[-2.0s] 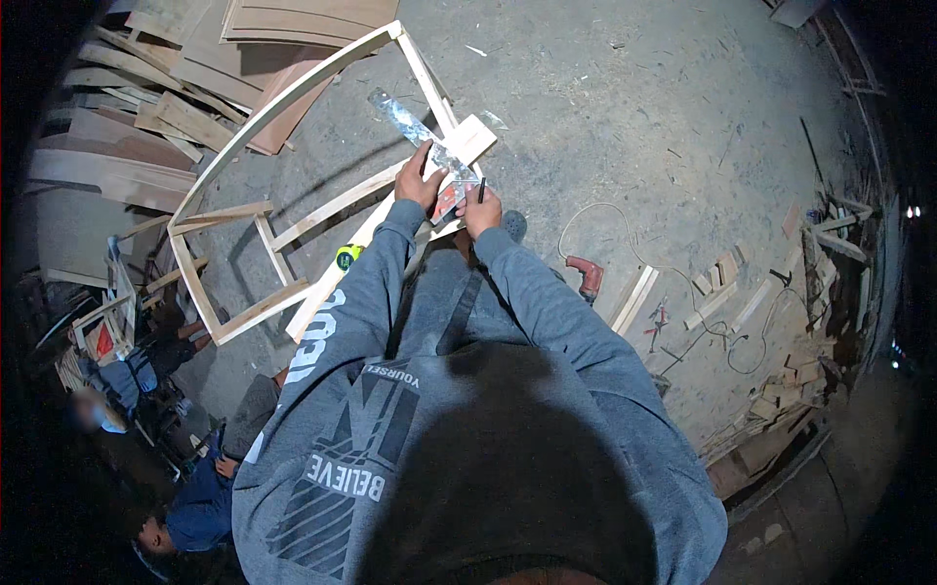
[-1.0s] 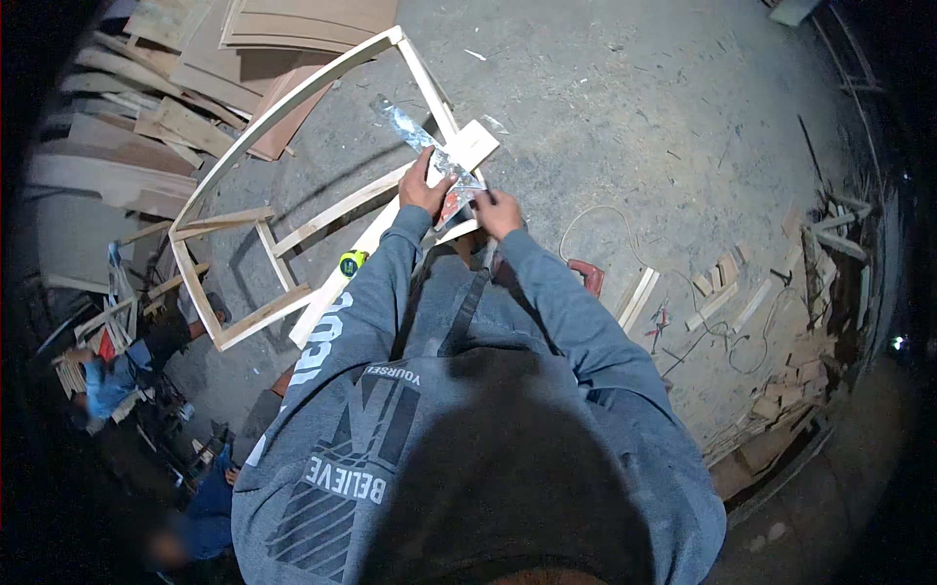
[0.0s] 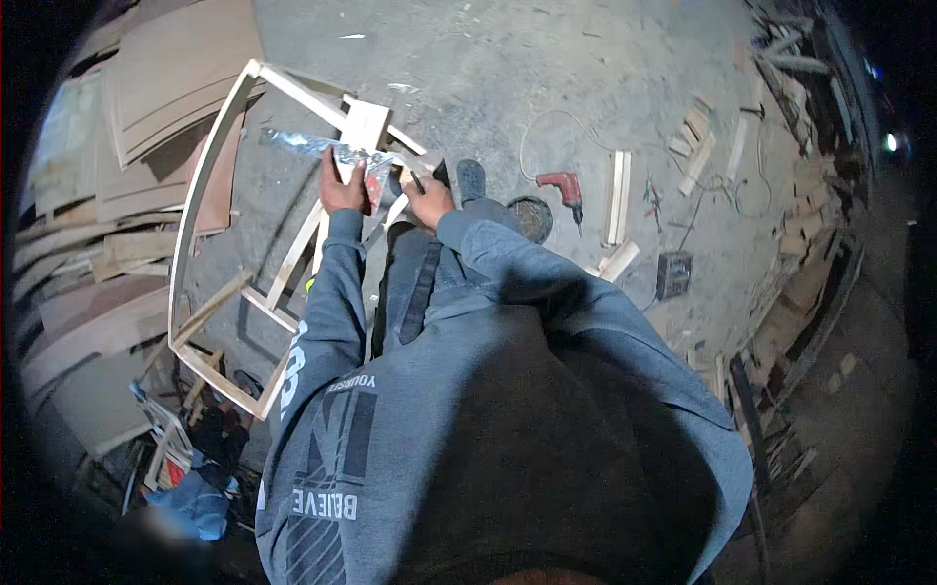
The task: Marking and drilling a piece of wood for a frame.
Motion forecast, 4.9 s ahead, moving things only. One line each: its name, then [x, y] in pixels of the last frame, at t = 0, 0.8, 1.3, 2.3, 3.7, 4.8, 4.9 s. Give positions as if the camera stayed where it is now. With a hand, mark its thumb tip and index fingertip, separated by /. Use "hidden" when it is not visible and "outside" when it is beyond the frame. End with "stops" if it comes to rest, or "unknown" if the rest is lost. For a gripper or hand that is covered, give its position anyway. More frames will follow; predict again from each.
metal try square with red handle: [348, 152] [348, 146] [345, 146] [346, 148] [353, 129] stops
black marker pen: [417, 183] [379, 132] [373, 135] [411, 155] [417, 131] [412, 80] [434, 87]
left hand: [362, 163]/[328, 146] [372, 158]/[335, 141] [373, 159]/[338, 142] [368, 160]/[333, 142] [373, 136]/[338, 118] stops
right hand: [403, 184]/[412, 187] [377, 138]/[369, 128] [373, 140]/[368, 134] [388, 164]/[397, 169] [393, 139]/[400, 144] [393, 79]/[395, 75] [413, 90]/[416, 90]

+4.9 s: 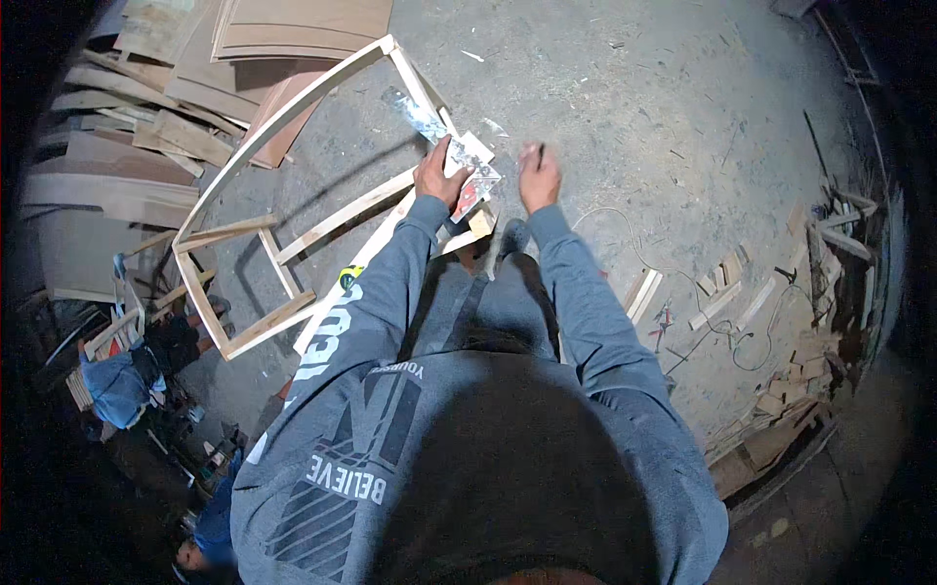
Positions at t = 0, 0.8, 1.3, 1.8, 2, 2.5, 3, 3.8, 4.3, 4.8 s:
black marker pen: [540, 155] [498, 186] [498, 187] [499, 186] [499, 185] [537, 165] [483, 144] [515, 188] [521, 196] [529, 203]
left hand: [470, 170]/[446, 137] [466, 170]/[444, 138] [465, 171]/[444, 138] [467, 172]/[445, 136] [468, 170]/[445, 136] [471, 171]/[447, 138] [471, 170]/[448, 137] [474, 173]/[450, 137] [402, 221]/[396, 197] [383, 297]/[368, 265]
right hand: [522, 148]/[523, 149] [479, 183]/[481, 180] [480, 184]/[481, 180] [480, 183]/[482, 179] [481, 182]/[482, 179] [526, 152]/[527, 159] [478, 145]/[478, 139] [497, 185]/[503, 187] [499, 194]/[506, 202] [509, 200]/[511, 209]

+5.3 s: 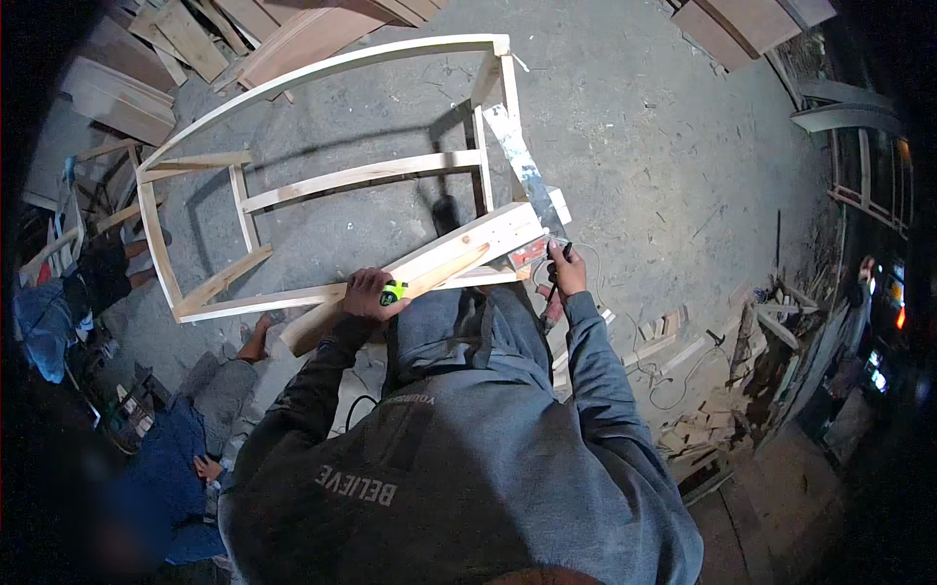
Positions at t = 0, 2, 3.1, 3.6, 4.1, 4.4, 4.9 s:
metal try square with red handle: [529, 177] [496, 329] hidden hidden [522, 317] [522, 317] hidden
yellow-green tape measure: [392, 292] [480, 309] hidden [506, 299] [506, 299] [506, 299] hidden
red corded electric drill: [551, 304] [551, 304] [551, 304] [545, 305] [564, 312] [606, 335] [616, 349]
left hand: [405, 304]/[391, 280] [513, 327]/[478, 309] [445, 300]/[450, 276] [469, 276]/[477, 260] [474, 305]/[474, 287] [490, 312]/[481, 308] [617, 297]/[629, 317]

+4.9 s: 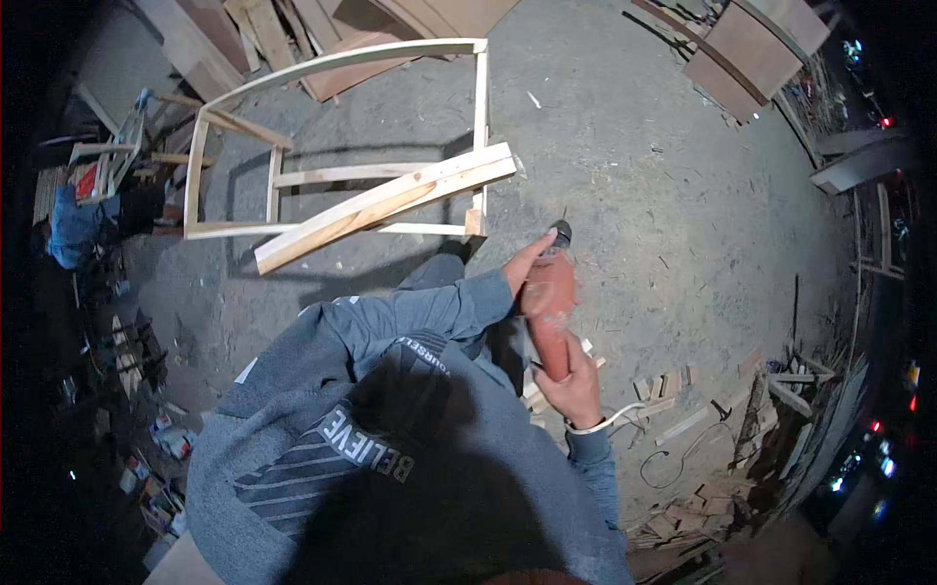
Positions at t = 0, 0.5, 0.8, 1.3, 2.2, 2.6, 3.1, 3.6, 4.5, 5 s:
red corded electric drill: [549, 292] [522, 274] [549, 292] [556, 241] [563, 226] [562, 219] [564, 218] [562, 217] [578, 215] [578, 234]
curved pale wooden slat: [384, 193] [384, 193] [384, 193] [384, 193] [382, 209] [378, 200] [376, 205] [376, 205] [364, 200] [374, 195]
curved wooden slat with orange grain: [388, 206] [388, 206] [388, 206] [388, 206] [389, 233] [387, 226] [386, 228] [387, 232] [368, 215] [379, 211]
left hand: [550, 232]/[572, 268] [508, 213]/[531, 240] [546, 218]/[568, 246] [468, 219]/[438, 167] [399, 240]/[416, 211] [405, 231]/[421, 210] [403, 235]/[416, 212] [406, 236]/[409, 225] [428, 208]/[407, 181] unknown
right hand: [536, 366]/[560, 326] [554, 389]/[558, 371] [542, 366]/[571, 330] [528, 288]/[544, 268] [533, 276]/[547, 266] [540, 271]/[552, 260] [542, 268]/[558, 254] [543, 268]/[557, 253] [565, 268]/[574, 251] [496, 267]/[502, 251]

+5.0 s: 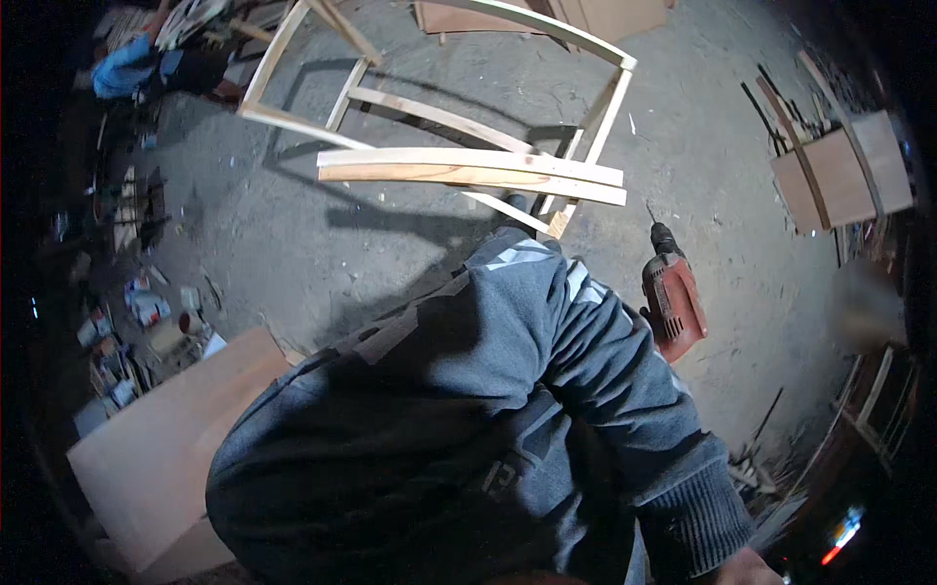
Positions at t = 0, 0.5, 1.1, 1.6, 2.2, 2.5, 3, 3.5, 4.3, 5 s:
red corded electric drill: [674, 300] [680, 341] [665, 310] [684, 217] [667, 200] [662, 197] [660, 196] [663, 198] [670, 200] [658, 238]
right hand: [592, 294]/[597, 278] [600, 312]/[602, 302] [642, 355]/[645, 352] [693, 261]/[696, 255] [678, 235]/[684, 233] [674, 229]/[680, 231] [676, 230]/[679, 228] [677, 232]/[681, 231] [682, 235]/[684, 236] [672, 281]/[679, 264]

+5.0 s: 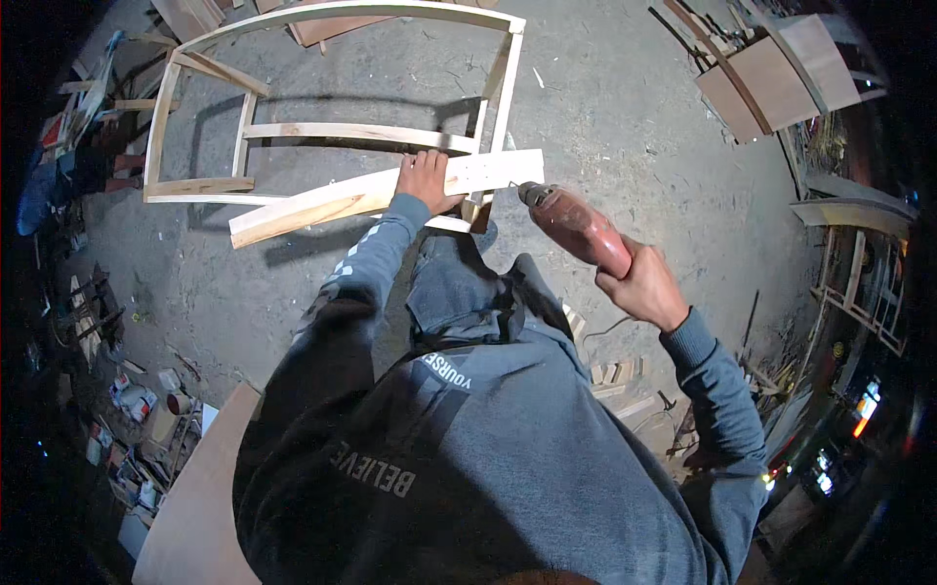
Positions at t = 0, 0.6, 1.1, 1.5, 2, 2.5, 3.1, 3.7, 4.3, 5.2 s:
red corded electric drill: [577, 228] [576, 209] [574, 207] [569, 209] [566, 210] [563, 212] [563, 213] [559, 215] stops
right hand: [601, 273]/[608, 248] [606, 252]/[611, 227] [604, 250]/[607, 226] [601, 251]/[605, 227] [593, 256]/[602, 234] [593, 256]/[598, 232] [587, 258]/[594, 233] [585, 256]/[592, 230] [581, 254]/[587, 228] [564, 261]/[570, 254]

